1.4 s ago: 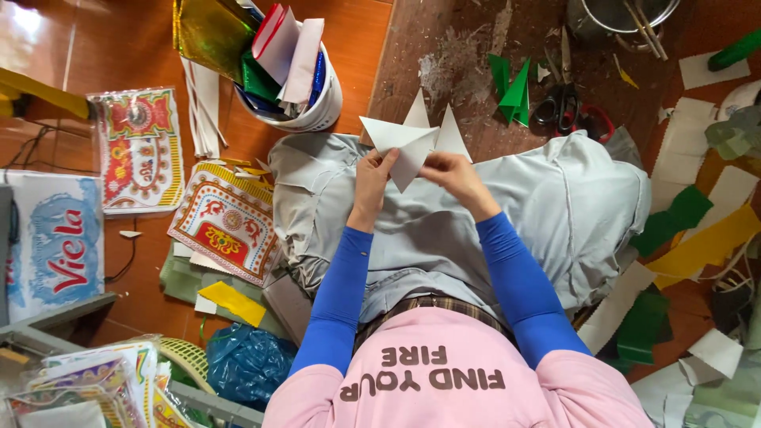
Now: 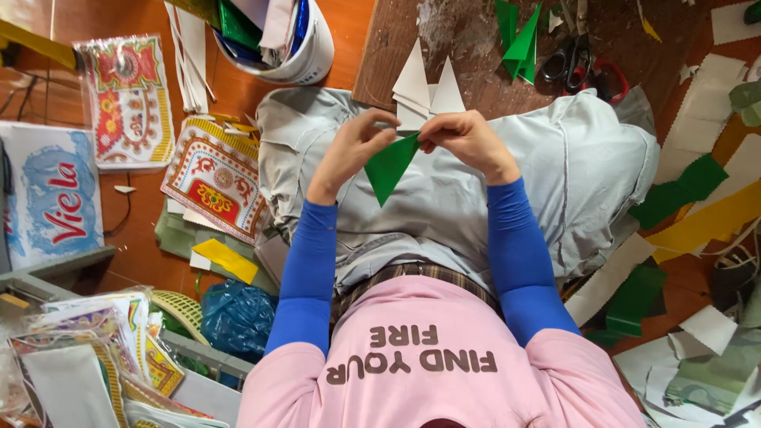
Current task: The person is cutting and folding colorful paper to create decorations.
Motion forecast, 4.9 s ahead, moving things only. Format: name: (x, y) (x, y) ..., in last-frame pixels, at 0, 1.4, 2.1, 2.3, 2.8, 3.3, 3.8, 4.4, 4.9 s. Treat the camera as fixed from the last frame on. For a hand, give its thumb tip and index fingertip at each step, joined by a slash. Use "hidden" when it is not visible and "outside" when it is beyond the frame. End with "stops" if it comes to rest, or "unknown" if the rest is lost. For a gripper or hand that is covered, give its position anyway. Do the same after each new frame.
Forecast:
green and white paper triangle: (389, 166) (403, 163) (402, 165) (415, 144) (406, 126) (392, 154) (389, 156) (403, 146) (412, 130)
left hand: (392, 133)/(395, 126) (406, 132)/(403, 132) (405, 130)/(404, 131) (400, 135)/(402, 137) (388, 124)/(390, 112) (384, 160)/(396, 153) (403, 143)/(408, 156) (411, 137)/(412, 145) (410, 131)/(410, 148)
right hand: (430, 138)/(422, 137) (412, 121)/(410, 125) (411, 124)/(408, 128) (430, 110)/(430, 117) (439, 106)/(438, 106) (432, 134)/(425, 135) (420, 140)/(406, 130) (417, 116)/(411, 118) (418, 112)/(413, 118)

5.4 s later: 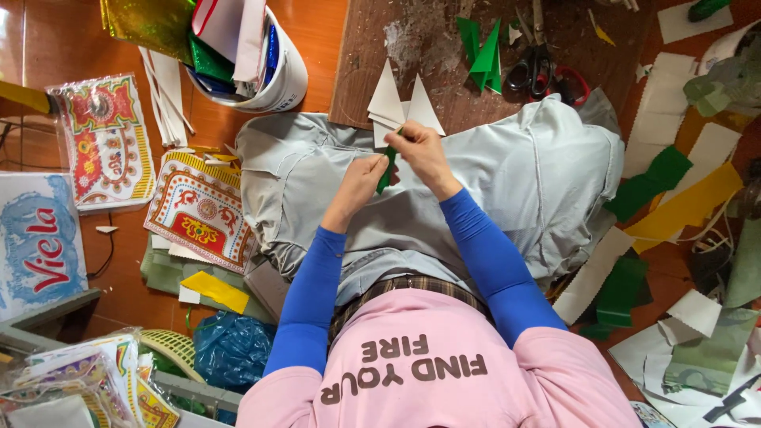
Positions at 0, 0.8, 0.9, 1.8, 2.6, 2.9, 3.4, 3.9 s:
green and white paper triangle: (386, 169) (394, 115) (423, 83) (493, 48) stops
green and white paper triangle: (422, 107) (422, 107) (422, 107) (418, 88) (386, 122) (389, 140) (416, 111) (398, 169)
folded white paper with green inside: hidden hidden hidden hidden hidden hidden (367, 112) (381, 126)
left hand: (387, 158)/(394, 173) (378, 124)/(387, 126) (373, 124)/(384, 124) (390, 125)/(393, 118) (382, 123)/(387, 117) (391, 127)/(398, 127) (375, 89)/(357, 75) (393, 146)/(391, 148)
right hand: (389, 136)/(394, 146) (399, 131)/(401, 135) (427, 105)/(430, 115) (434, 113)/(444, 109) (410, 134)/(416, 140) (403, 137)/(410, 128) (430, 105)/(426, 107) (402, 137)/(402, 139)

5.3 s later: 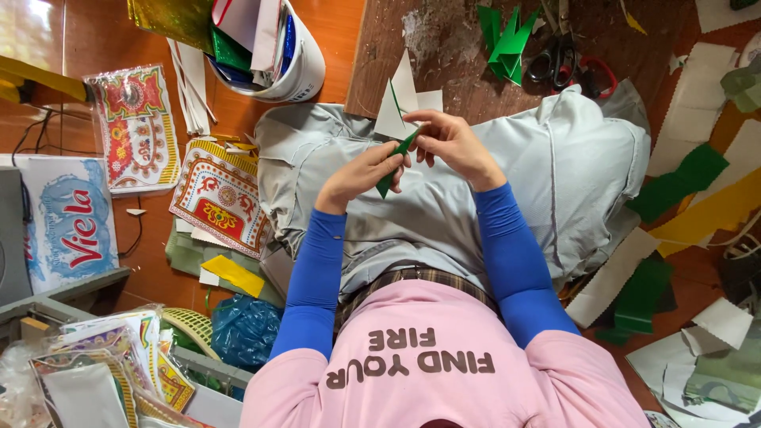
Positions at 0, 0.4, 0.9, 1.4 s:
green and white paper triangle: (395, 166) (400, 159) (405, 150) (401, 161)
right hand: (415, 142)/(402, 129) (410, 130)/(406, 133) (416, 123)/(409, 127) (413, 129)/(410, 133)

